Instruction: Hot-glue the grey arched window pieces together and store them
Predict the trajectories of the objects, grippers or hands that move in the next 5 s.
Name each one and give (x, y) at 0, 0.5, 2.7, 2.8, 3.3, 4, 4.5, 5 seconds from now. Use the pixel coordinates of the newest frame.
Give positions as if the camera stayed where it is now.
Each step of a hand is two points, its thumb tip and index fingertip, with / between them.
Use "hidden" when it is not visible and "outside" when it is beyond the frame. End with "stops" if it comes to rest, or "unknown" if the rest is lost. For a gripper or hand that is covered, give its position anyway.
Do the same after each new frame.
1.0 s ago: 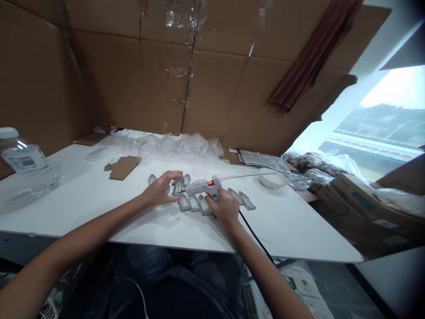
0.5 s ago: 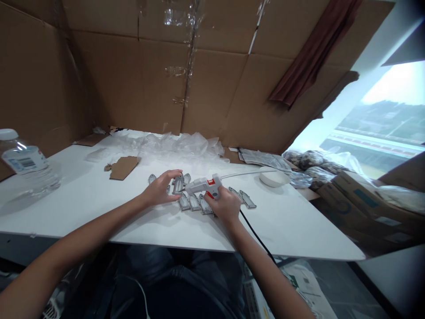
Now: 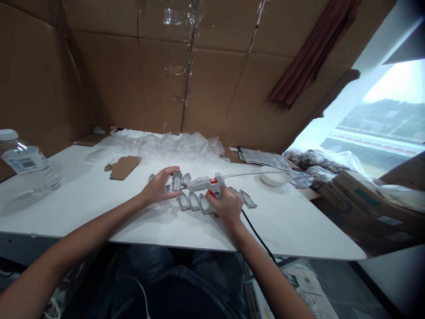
white hot glue gun: (209, 183) (209, 183) (270, 191) (270, 191) (265, 188) stops
grey arched window piece: (177, 181) (178, 183) (168, 176) (168, 176) (168, 175) (170, 176) (171, 175) (183, 184)
large bunch of grey arched window pieces: (246, 198) (246, 198) (246, 198) (246, 198) (246, 198) (246, 198) (236, 199) (231, 192)
left hand: (179, 192)/(178, 171) (179, 195)/(179, 171) (175, 185)/(167, 162) (175, 185)/(167, 162) (173, 183)/(164, 160) (169, 171)/(168, 164) (168, 167)/(172, 167) (185, 170)/(190, 178)
right hand: (210, 190)/(218, 192) (211, 190)/(219, 192) (266, 192)/(275, 197) (267, 192)/(275, 197) (252, 208)/(243, 188) (251, 208)/(239, 187) (246, 208)/(229, 188) (235, 199)/(225, 180)

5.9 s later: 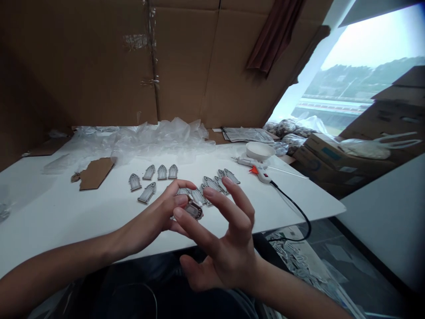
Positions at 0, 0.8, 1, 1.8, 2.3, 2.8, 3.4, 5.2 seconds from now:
grey arched window piece: (192, 210) (194, 215) (195, 213) (194, 216) (194, 215) (189, 217) (189, 217) (142, 191)
left hand: (188, 190)/(199, 188) (191, 195)/(199, 190) (193, 196)/(200, 190) (192, 194)/(200, 191) (192, 195)/(199, 191) (189, 193)/(201, 196) (188, 194)/(200, 199) (143, 202)/(159, 178)
right hand: (179, 250)/(176, 212) (182, 256)/(179, 216) (191, 252)/(185, 210) (186, 259)/(180, 218) (188, 257)/(182, 215) (204, 230)/(204, 193) (237, 182)/(220, 164) (231, 193)/(207, 179)

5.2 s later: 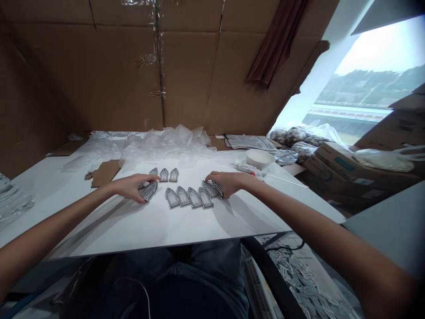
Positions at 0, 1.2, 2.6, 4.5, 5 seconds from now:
grey arched window piece: (145, 191) (171, 194) (176, 196) (196, 202) (207, 202)
large bunch of grey arched window pieces: (214, 188) (207, 193) (201, 195) hidden outside
bunch of grey arched window pieces: (177, 197) (178, 196) (179, 199) (206, 208) (225, 210)
left hand: (145, 200)/(160, 180) (175, 207)/(174, 188) (179, 206)/(180, 189) (202, 215)/(200, 195) (217, 218)/(210, 195)
right hand: (227, 197)/(206, 183) (217, 203)/(202, 187) (207, 208)/(189, 188) unknown

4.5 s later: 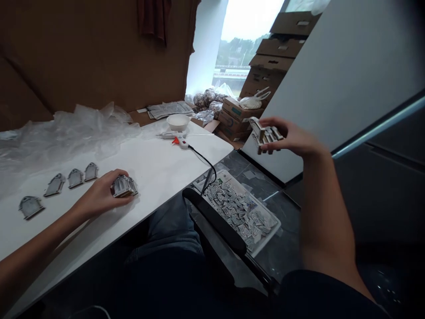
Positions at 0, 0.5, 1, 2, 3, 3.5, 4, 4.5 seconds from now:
grey arched window piece: (124, 186) (135, 180) (152, 173) (146, 183) (255, 192) hidden hidden hidden
bunch of grey arched window pieces: (127, 188) (138, 182) (154, 175) (148, 182) (255, 192) hidden hidden hidden
pair of grey arched window pieces: (43, 196) (43, 196) (43, 196) (43, 196) (43, 196) (43, 196) (53, 187) (57, 183)
left hand: (133, 195)/(128, 176) (147, 191)/(139, 172) (164, 181)/(154, 165) (151, 192)/(151, 163) (128, 175)/(140, 175) (48, 198)/(33, 181) (65, 197)/(54, 174) (68, 188)/(65, 169)

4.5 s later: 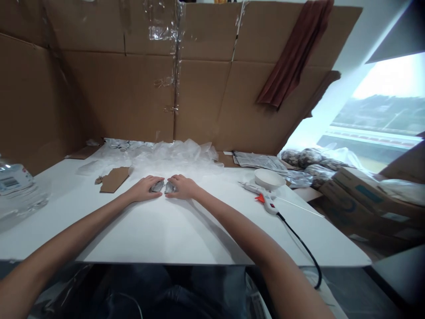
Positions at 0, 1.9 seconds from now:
pair of grey arched window pieces: (157, 186) (168, 194)
right hand: (167, 196)/(169, 180) outside

